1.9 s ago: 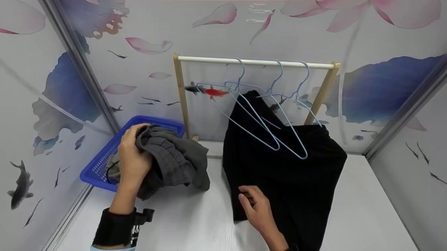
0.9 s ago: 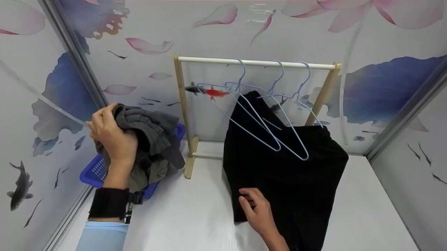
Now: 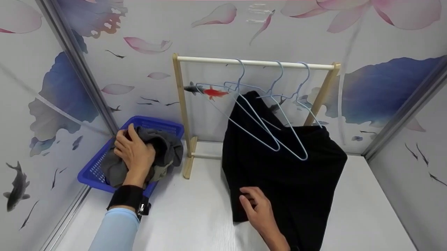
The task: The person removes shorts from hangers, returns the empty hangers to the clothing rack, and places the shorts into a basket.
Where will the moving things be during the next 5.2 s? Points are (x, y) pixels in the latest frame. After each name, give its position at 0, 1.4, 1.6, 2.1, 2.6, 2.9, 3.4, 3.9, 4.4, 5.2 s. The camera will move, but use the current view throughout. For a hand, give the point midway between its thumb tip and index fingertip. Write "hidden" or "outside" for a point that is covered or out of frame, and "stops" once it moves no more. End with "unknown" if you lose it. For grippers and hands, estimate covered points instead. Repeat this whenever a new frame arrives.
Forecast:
gray shorts: (148, 153) (136, 151) stops
left hand: (143, 134) (172, 162) (171, 164) (170, 166) (182, 166) (192, 167) (208, 168) (219, 174) (227, 180) (238, 180)
right hand: (244, 193) (245, 195) (246, 195) (251, 196) (258, 192) (260, 191) (262, 192) (265, 191) (267, 190) unknown

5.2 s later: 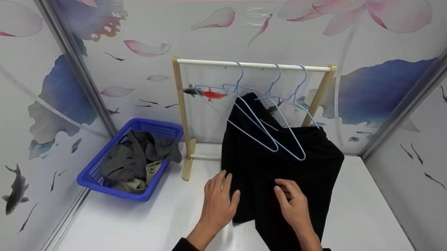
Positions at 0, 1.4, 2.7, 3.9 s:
left hand: (238, 181) (246, 177) (256, 178) (254, 182)

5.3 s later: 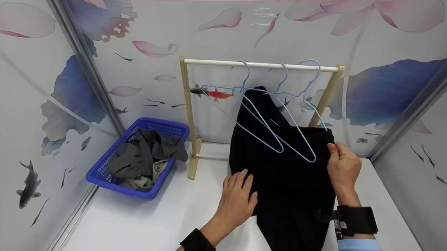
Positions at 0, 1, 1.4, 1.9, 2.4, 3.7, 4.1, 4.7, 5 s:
black shorts: (285, 173) (285, 174) (286, 175) (283, 178) (280, 182) (277, 190) (276, 193) (273, 194) (271, 195)
light blue wire hanger: (302, 100) (305, 104) (306, 106) (304, 112) (302, 121) (292, 141) (284, 150) (274, 157) (264, 166)
left hand: (257, 182) (256, 183) (256, 184) (255, 184) (254, 185) (249, 189) (247, 190) (242, 189) (238, 188)
right hand: (332, 147) (334, 152) (335, 153) (332, 159) (329, 165) (320, 182) (313, 186) (305, 193) (300, 197)

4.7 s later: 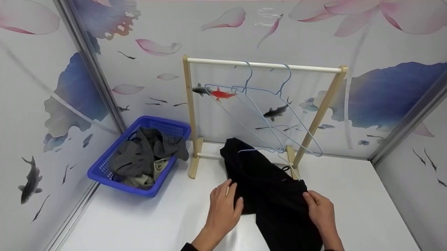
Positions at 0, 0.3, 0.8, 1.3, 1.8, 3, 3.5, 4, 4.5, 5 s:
black shorts: (274, 195) (271, 195) (266, 200) (261, 201) (258, 203) (252, 207) stops
light blue wire hanger: (275, 158) (265, 166) (254, 176) (249, 182) (245, 186) (247, 185) (249, 187) (253, 191) (254, 193) (258, 191)
left hand: (242, 189) (239, 188) (229, 183) (213, 180) (211, 185) (215, 185) (218, 185) stops
right hand: (306, 194) (300, 198) (295, 207) (291, 209) (291, 209) (289, 201) (283, 203) (285, 211) (289, 210) (294, 209)

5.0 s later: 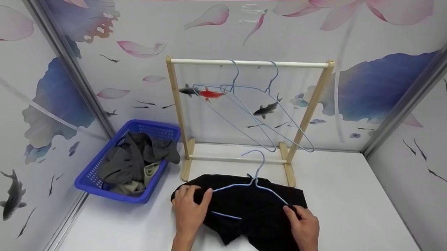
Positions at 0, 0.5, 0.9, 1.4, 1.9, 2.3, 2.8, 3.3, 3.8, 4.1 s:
left hand: (211, 189) (209, 193) (204, 191) (205, 191) (202, 190) (198, 188) (197, 186) (193, 187) stops

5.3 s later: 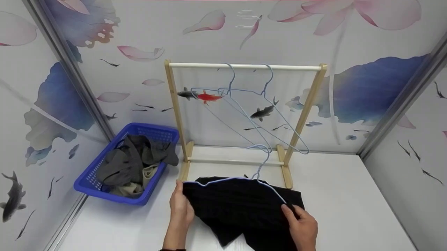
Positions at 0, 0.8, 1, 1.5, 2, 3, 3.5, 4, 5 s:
light blue wire hanger: (251, 186) (247, 186) (247, 186) (245, 185) (243, 184) (236, 188) (234, 191) (234, 192) (227, 191)
left hand: (184, 179) (184, 181) (186, 181) (189, 180) (191, 177) (227, 177) (236, 183) (237, 188) (230, 185)
right hand: (287, 205) (282, 206) (280, 206) (277, 206) (277, 205) (273, 206) (272, 207) (273, 206) (283, 200)

